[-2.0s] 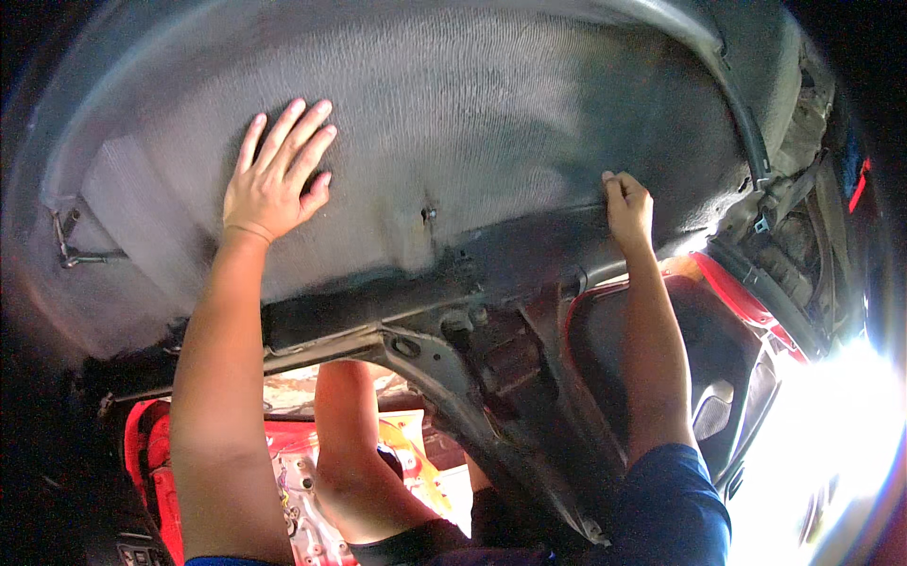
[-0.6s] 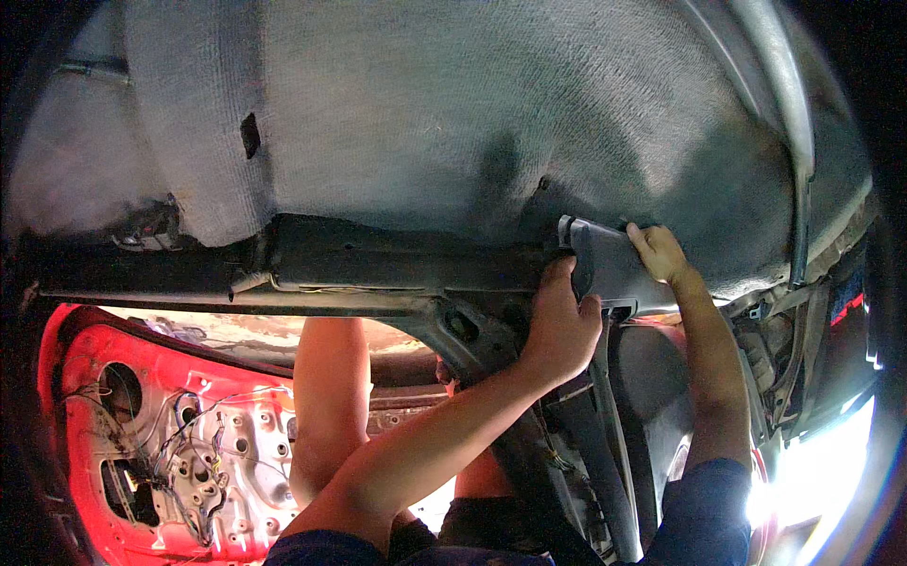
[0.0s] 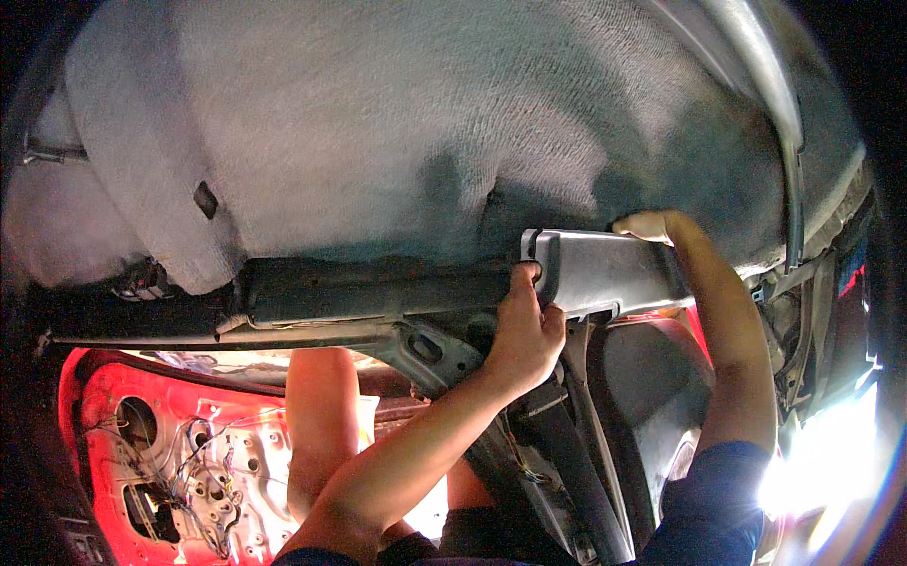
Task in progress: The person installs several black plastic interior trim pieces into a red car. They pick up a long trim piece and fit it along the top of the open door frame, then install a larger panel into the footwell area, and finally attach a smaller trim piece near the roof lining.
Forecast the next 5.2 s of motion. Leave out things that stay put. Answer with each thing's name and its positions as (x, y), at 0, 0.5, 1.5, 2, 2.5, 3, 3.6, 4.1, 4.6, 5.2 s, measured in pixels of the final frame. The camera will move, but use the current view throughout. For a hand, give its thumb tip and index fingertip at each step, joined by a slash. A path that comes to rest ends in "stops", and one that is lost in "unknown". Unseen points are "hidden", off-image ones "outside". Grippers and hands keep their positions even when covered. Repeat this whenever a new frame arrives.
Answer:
dark gray plastic sill trim cover: (602, 272) (603, 276) (613, 277) (624, 281) (647, 290) (643, 283) (636, 280) (657, 222) (652, 210) (653, 198)
left hand: (551, 302)/(536, 267) (552, 311)/(538, 275) (568, 314)/(548, 281) (586, 323)/(565, 281) (604, 342)/(590, 298) (605, 331)/(589, 286) (602, 323)/(583, 279) (664, 256)/(652, 212) (621, 297)/(602, 185) (604, 314)/(606, 301)
right hand: (611, 232)/(616, 246) (611, 237)/(616, 245) (630, 249)/(630, 252) (622, 248)/(623, 250) (624, 253)/(628, 257) (635, 254)/(640, 259) (634, 261)/(637, 269) (659, 195)/(641, 208) (652, 196)/(638, 213) (660, 191)/(646, 216)

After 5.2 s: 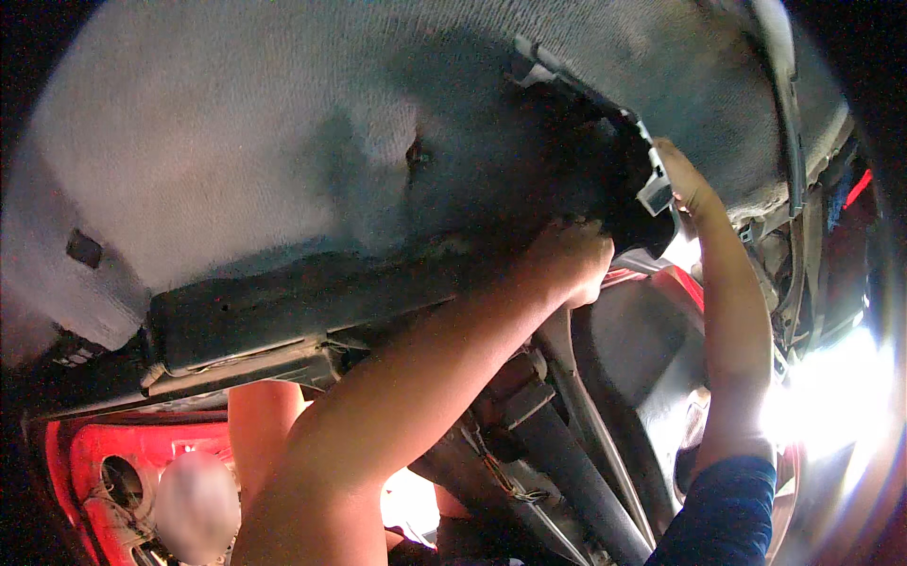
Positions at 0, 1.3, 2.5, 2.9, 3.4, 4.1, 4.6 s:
dark gray plastic sill trim cover: (624, 139) (598, 162) (622, 170) (626, 170) (624, 173) (587, 196) (588, 184)
left hand: (582, 281)/(582, 265) (582, 262)/(595, 235) (564, 319)/(568, 256) (553, 334)/(569, 268) (534, 322)/(570, 274) (560, 263)/(554, 242) (571, 244)/(561, 232)
right hand: (631, 130)/(617, 161) (619, 136)/(618, 173) (623, 134)/(623, 170) (624, 136)/(628, 173) (624, 135)/(637, 175) (637, 139)/(629, 163) (662, 198)/(630, 182)

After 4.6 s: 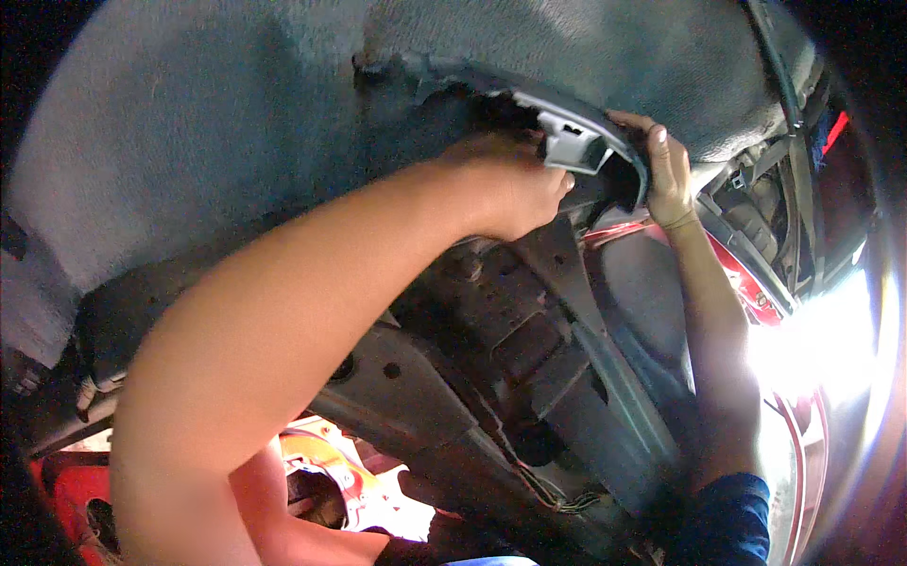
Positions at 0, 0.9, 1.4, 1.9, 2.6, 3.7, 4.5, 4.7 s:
dark gray plastic sill trim cover: (574, 119) (557, 105) (555, 94) (562, 146) (551, 135) (554, 141) (565, 160) (557, 165)
left hand: (567, 184)/(551, 177) (599, 172)/(576, 161) (602, 165)/(576, 147) (574, 260)/(531, 212) (575, 287)/(548, 223) (462, 204)/(500, 106) (504, 181)/(553, 166) (494, 188)/(536, 168)
right hand: (659, 123)/(619, 118) (636, 124)/(615, 113) (645, 121)/(622, 109) (645, 144)/(612, 138) (651, 141)/(621, 141) (610, 189)/(616, 144) (601, 219)/(606, 147) (589, 215)/(594, 139)

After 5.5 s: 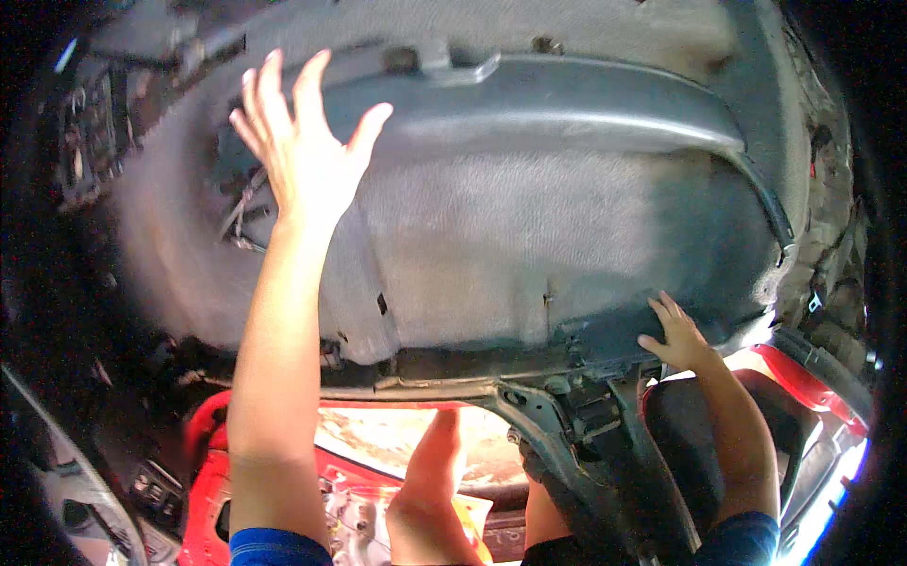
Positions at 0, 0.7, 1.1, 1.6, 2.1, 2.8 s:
dark gray plastic sill trim cover: (618, 340) (649, 339) (649, 339) (649, 339) (649, 339) hidden
left hand: (383, 105)/(324, 52) (533, 29)/(582, 13) (567, 46)/(609, 17) (422, 504)/(408, 481) (511, 505)/(485, 483) (522, 553)/(489, 530)
right hand: (645, 339)/(654, 299) (759, 177)/(802, 167) (759, 172)/(797, 162) (362, 461)/(369, 427) (493, 477)/(498, 466) (576, 550)/(574, 531)

